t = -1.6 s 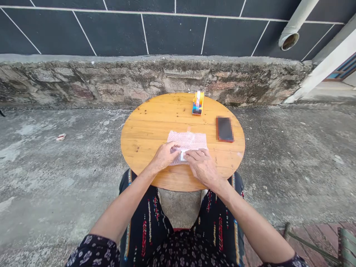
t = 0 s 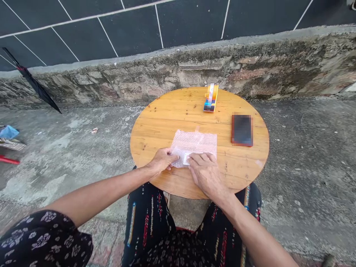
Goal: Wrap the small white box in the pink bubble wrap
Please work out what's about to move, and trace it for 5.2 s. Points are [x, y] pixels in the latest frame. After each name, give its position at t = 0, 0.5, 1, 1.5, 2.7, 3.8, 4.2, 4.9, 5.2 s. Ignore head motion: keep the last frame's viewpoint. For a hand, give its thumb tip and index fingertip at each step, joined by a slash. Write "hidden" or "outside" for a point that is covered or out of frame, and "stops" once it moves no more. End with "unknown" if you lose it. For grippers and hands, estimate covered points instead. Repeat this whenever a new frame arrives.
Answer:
left hand: [179, 157]/[175, 158] [182, 157]/[172, 141] [180, 156]/[177, 156] [183, 154]/[180, 156] [189, 165]/[192, 163] [188, 166]/[195, 166] stops
right hand: [191, 165]/[187, 163] [190, 164]/[188, 163] [190, 164]/[188, 163] [191, 164]/[188, 163] [198, 163]/[190, 164] [205, 163]/[207, 169] [204, 162]/[207, 168] [202, 162]/[203, 164] [202, 160]/[203, 163]

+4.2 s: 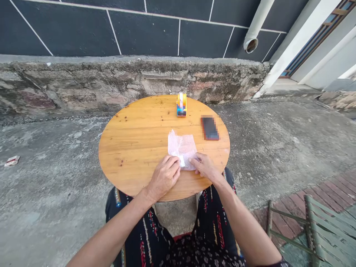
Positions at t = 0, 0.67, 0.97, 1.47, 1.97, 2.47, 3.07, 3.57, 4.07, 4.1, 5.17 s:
pink bubble wrap sheet: [182, 151] [182, 148] [181, 148] [181, 147] [178, 146] [177, 145] [177, 146] stops
right hand: [190, 159]/[193, 164] [188, 160]/[189, 162] [187, 159]/[189, 161] [185, 156]/[184, 159] [182, 160]/[179, 157] [182, 160]/[177, 155] [184, 171]/[179, 152] [190, 169]/[184, 162] [182, 165]/[178, 165] [182, 165]/[178, 165] [183, 151]/[180, 153]

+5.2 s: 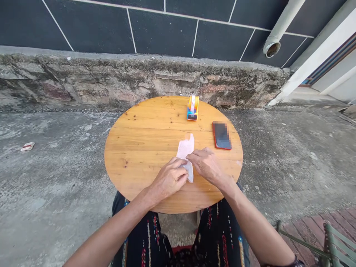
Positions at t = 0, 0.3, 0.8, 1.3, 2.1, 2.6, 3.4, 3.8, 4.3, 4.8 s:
small white box: hidden hidden hidden hidden [189, 181] [188, 178] [186, 175] [187, 174] [186, 174] [187, 169]
pink bubble wrap sheet: [186, 156] [186, 156] [186, 158] [187, 157] [187, 168] [187, 166] stops
left hand: [185, 172]/[186, 180] [184, 173]/[186, 179] [186, 171]/[188, 178] [186, 173]/[190, 177] [187, 198]/[196, 178] [186, 186]/[194, 170] [184, 183]/[192, 166] [184, 182]/[191, 165] [185, 180]/[191, 166] [185, 174]/[189, 165]
right hand: [192, 159]/[188, 161] [189, 159]/[187, 163] [194, 158]/[185, 155] [187, 178]/[185, 165] [191, 184]/[187, 171] [191, 178]/[184, 170] [188, 173]/[182, 167] [188, 172]/[183, 169] [188, 171]/[185, 170] unknown

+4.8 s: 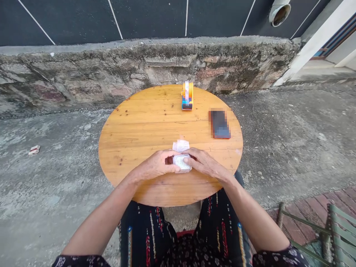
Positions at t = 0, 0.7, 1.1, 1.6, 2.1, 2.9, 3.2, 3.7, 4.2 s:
left hand: [180, 168]/[185, 158] [179, 149]/[180, 148] [177, 149]/[179, 154] [174, 160]/[177, 153] [176, 164]/[177, 156] stops

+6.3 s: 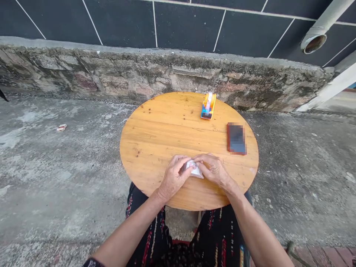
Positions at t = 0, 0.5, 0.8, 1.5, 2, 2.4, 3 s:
right hand: [197, 163]/[193, 163] [198, 164]/[193, 164] [197, 163]/[193, 165] [212, 175]/[210, 164] [199, 176]/[201, 158] [199, 172]/[194, 162] [202, 169]/[199, 157]

